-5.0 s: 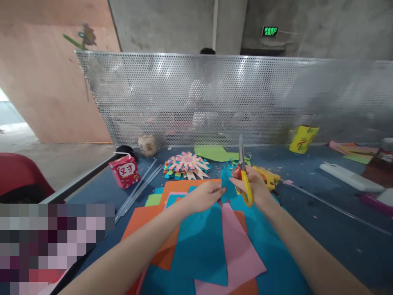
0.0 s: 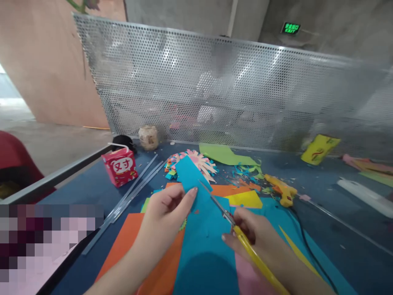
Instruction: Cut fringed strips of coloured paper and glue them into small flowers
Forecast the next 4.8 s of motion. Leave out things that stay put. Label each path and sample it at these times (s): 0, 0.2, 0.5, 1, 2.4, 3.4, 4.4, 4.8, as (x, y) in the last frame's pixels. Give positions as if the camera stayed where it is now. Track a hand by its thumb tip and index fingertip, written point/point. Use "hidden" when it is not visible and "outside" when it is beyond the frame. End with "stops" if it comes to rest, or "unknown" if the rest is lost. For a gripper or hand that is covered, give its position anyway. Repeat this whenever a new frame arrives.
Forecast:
small blue paper strip: (192, 176) (191, 177) (192, 180) (194, 182) (198, 185) (203, 192) (214, 210) (217, 216)
left hand: (198, 188)/(190, 207) (197, 188)/(183, 209) (196, 188)/(186, 206) (197, 189)/(187, 209) (197, 191)/(187, 213) (201, 195)/(190, 221) (211, 206)/(201, 237) (213, 209)/(203, 234)

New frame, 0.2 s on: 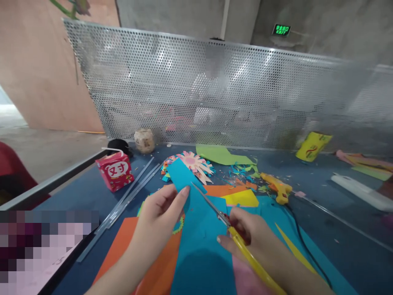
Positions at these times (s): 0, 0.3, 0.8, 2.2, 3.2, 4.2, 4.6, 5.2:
yellow-handled scissors: (230, 228) (231, 227) (233, 229) (234, 229) (233, 229) (234, 230) (232, 228) (235, 212)
small blue paper strip: (185, 179) (186, 182) (188, 183) (192, 187) (197, 193) (208, 210) (211, 217) (199, 212)
left hand: (191, 189)/(178, 211) (190, 189)/(181, 208) (191, 191)/(182, 211) (191, 192)/(181, 215) (195, 197)/(185, 223) (205, 207)/(196, 238) (207, 209)/(198, 235) (191, 219)/(195, 198)
right hand: (216, 236)/(236, 235) (217, 237)/(236, 235) (219, 235)/(236, 238) (218, 236)/(232, 239) (217, 234)/(233, 236) (217, 234)/(231, 238) (220, 236)/(234, 238) (217, 217)/(236, 220)

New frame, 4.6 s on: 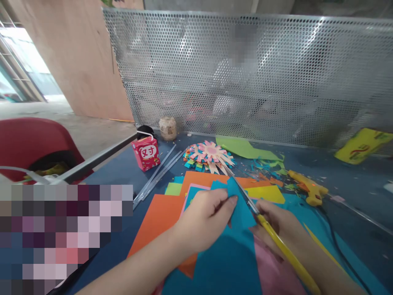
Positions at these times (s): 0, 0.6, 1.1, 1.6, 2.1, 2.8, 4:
yellow-handled scissors: (259, 217) (261, 203) (260, 198) (262, 204) (260, 216) stops
small blue paper strip: (239, 202) (221, 198) (225, 192) (212, 172) (208, 166) (214, 165) (216, 165)
left hand: (236, 195)/(225, 217) (214, 203)/(217, 185) (214, 206)/(226, 196) (220, 174)/(216, 179) (216, 168)/(213, 173) (223, 174)/(216, 172) (222, 177)/(207, 170)
right hand: (246, 222)/(260, 226) (242, 204)/(261, 211) (243, 200)/(265, 208) (246, 204)/(255, 205) (244, 216)/(252, 216) (241, 222)/(253, 226) (241, 222)/(255, 230)

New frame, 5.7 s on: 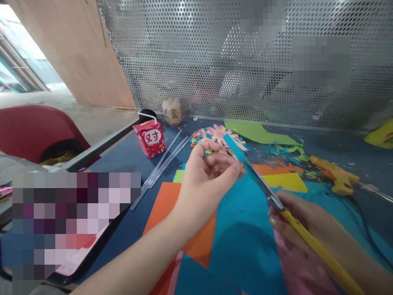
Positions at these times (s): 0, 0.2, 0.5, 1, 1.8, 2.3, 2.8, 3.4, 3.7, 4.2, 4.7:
small blue paper strip: (236, 151) (236, 152) (238, 154) (238, 155) (238, 157) (238, 158) (240, 160) (242, 162) (242, 163) (244, 163) (247, 167)
left hand: (242, 162)/(221, 151) (242, 163)/(222, 152) (243, 165)/(224, 154) (243, 165)/(223, 153) (243, 163)/(222, 152) (238, 157)/(218, 147) (243, 160)/(223, 150) (245, 165)/(226, 152) (246, 166)/(227, 153) (241, 161)/(224, 151) (247, 169)/(230, 154)

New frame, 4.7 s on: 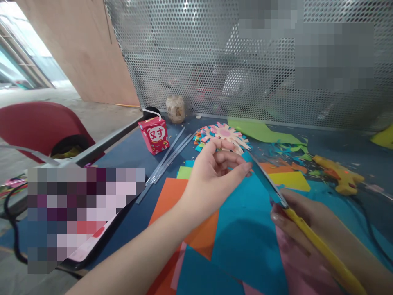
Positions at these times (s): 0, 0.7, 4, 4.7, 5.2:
small blue paper strip: (251, 163) (254, 168) (270, 185) (264, 174) (263, 169)
left hand: (251, 165)/(234, 150) (252, 169)/(231, 153) (261, 198)/(248, 167) (258, 180)/(245, 149) (257, 170)/(238, 131)

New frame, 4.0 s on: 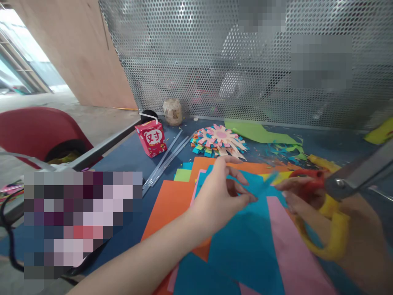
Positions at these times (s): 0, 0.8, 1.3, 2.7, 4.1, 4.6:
yellow-handled scissors: hidden (286, 205) (286, 206) (295, 183) (310, 160) (290, 163)
small blue paper strip: (264, 186) (257, 175) (255, 170) hidden hidden hidden
left hand: (256, 199)/(243, 168) (252, 181)/(238, 151) (250, 171)/(231, 134) (235, 185)/(236, 163) (246, 173)/(240, 146) (248, 169)/(244, 159)

